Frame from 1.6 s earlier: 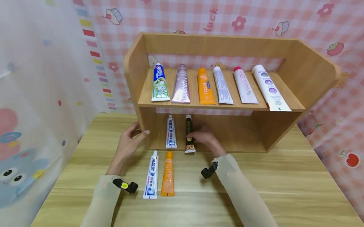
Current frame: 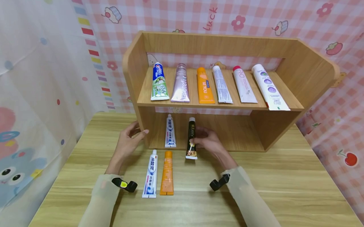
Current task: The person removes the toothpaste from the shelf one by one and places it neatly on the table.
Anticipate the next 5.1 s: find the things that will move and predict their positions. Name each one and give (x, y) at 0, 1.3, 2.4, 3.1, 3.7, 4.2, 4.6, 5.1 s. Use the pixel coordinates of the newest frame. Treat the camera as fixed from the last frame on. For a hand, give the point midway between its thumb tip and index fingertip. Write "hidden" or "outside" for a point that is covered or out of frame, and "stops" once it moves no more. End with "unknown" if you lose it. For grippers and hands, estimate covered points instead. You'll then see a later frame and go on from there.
black toothpaste tube: (192, 139) (191, 150) (185, 164) (184, 172) stops
right hand: (192, 134) (191, 143) (185, 157) (182, 163) stops

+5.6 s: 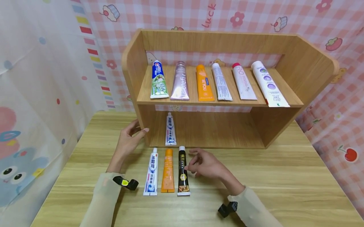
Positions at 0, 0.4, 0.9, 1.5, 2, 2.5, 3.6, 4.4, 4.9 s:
right hand: (187, 157) (188, 151) (191, 141) (189, 133) (186, 129) (183, 127) (172, 125) (170, 127) (170, 127)

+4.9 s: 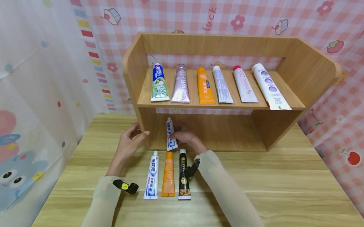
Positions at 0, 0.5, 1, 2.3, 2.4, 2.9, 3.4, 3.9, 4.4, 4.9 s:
white and blue toothpaste tube: (171, 134) (172, 133) (176, 132) (184, 134) (184, 134) (188, 135) (193, 138) (196, 144) (199, 152) (201, 161)
right hand: (170, 129) (172, 130) (176, 129) (184, 130) (185, 130) (188, 132) (193, 135) (197, 141) (199, 147) (200, 156)

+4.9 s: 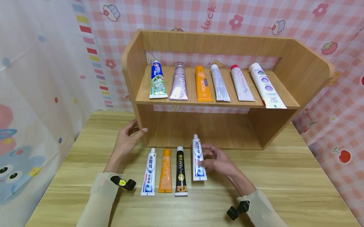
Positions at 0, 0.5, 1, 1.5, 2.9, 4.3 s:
white and blue toothpaste tube: (198, 158) (198, 166) (196, 170) (194, 170) stops
right hand: (198, 153) (197, 161) (196, 164) (194, 164) (197, 164) (204, 146)

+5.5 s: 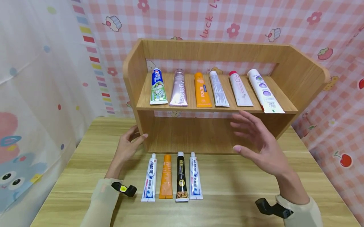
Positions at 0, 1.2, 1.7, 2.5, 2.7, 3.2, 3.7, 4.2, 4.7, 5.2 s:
right hand: (234, 129) (269, 89) (269, 81) (261, 78) (260, 80) (260, 82) (258, 84) (255, 86) stops

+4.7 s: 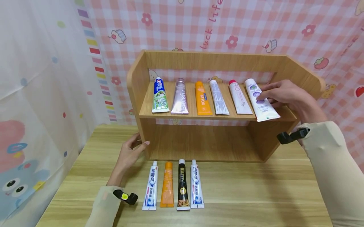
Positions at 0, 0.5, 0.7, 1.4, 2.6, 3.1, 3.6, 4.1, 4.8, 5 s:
large white toothpaste tube with purple circles: (260, 100) (261, 100) (262, 99) (261, 100) (263, 109) (258, 118) (253, 130) (246, 142) (233, 160) (229, 161)
right hand: (253, 95) (252, 93) (255, 92) (255, 93) (260, 102) (255, 111) (251, 122) (244, 135) (230, 151) (226, 152)

